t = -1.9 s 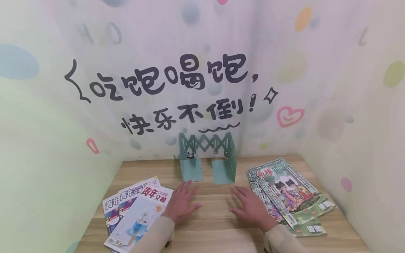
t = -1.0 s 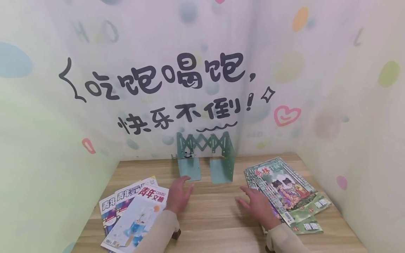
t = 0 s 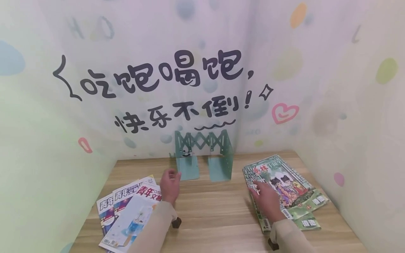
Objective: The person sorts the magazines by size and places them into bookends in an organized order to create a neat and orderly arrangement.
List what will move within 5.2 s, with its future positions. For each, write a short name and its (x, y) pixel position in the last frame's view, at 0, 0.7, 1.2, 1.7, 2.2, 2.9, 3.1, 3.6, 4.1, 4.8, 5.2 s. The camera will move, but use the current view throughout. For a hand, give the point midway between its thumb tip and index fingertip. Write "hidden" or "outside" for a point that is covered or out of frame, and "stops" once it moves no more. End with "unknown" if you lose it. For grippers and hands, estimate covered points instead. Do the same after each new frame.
left hand: (177, 171) (175, 166) (175, 162) (175, 159) stops
right hand: (251, 185) (257, 186) (260, 185) (262, 186) (263, 188) (266, 189) (266, 189) (267, 188) (268, 185) stops

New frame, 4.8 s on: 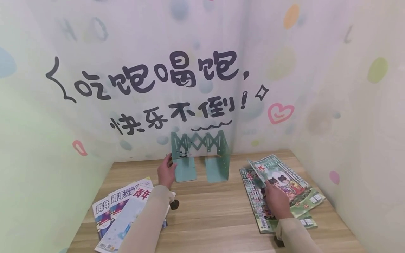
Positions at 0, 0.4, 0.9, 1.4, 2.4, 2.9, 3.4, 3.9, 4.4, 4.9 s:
green illustrated magazine: (284, 183) (284, 184) (281, 182) (277, 180) (266, 176) (260, 173) (257, 169) (254, 168) (248, 168) (243, 170)
right hand: (265, 185) (267, 183) (267, 181) (266, 180) (263, 179) (262, 178) (261, 176) (258, 176) (254, 178) (251, 181)

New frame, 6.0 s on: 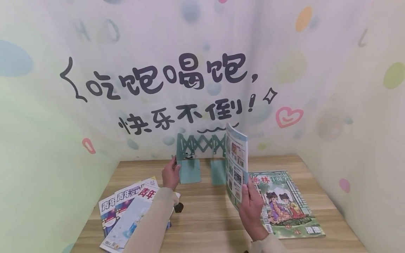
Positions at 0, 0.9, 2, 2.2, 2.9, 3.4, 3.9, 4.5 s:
green illustrated magazine: (236, 169) (228, 160) (222, 156) (222, 158) (222, 161) (222, 162) (221, 158) (220, 154)
right hand: (244, 179) (235, 168) (229, 163) (228, 165) (227, 168) stops

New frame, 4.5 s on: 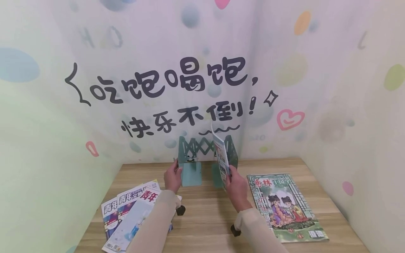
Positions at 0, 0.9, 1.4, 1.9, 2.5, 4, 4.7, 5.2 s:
right hand: (226, 170) (225, 172) (221, 173) (221, 172) (220, 174) (232, 178) (238, 182) (244, 187)

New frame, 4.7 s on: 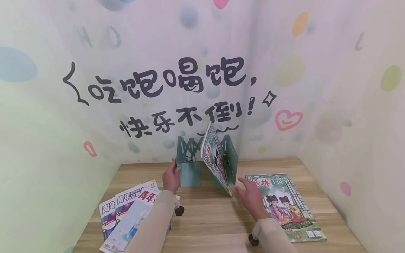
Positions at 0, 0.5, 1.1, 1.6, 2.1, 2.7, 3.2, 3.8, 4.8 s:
right hand: (236, 183) (242, 187) (251, 190) (254, 194) (254, 196) (256, 192) (258, 191) (260, 187) (262, 184)

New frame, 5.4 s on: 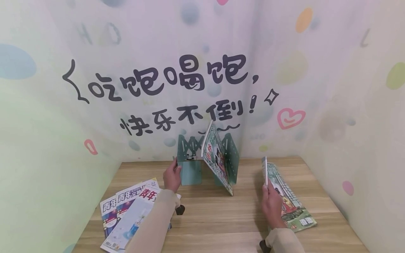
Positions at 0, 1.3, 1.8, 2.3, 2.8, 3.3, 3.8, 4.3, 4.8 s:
green illustrated magazine: (283, 196) (272, 190) (267, 185) (263, 181) (258, 180) (250, 181) (247, 181) (244, 181) (238, 179)
right hand: (266, 182) (266, 178) (265, 177) (263, 176) (261, 175) (256, 177) (253, 178) (250, 179) (244, 179)

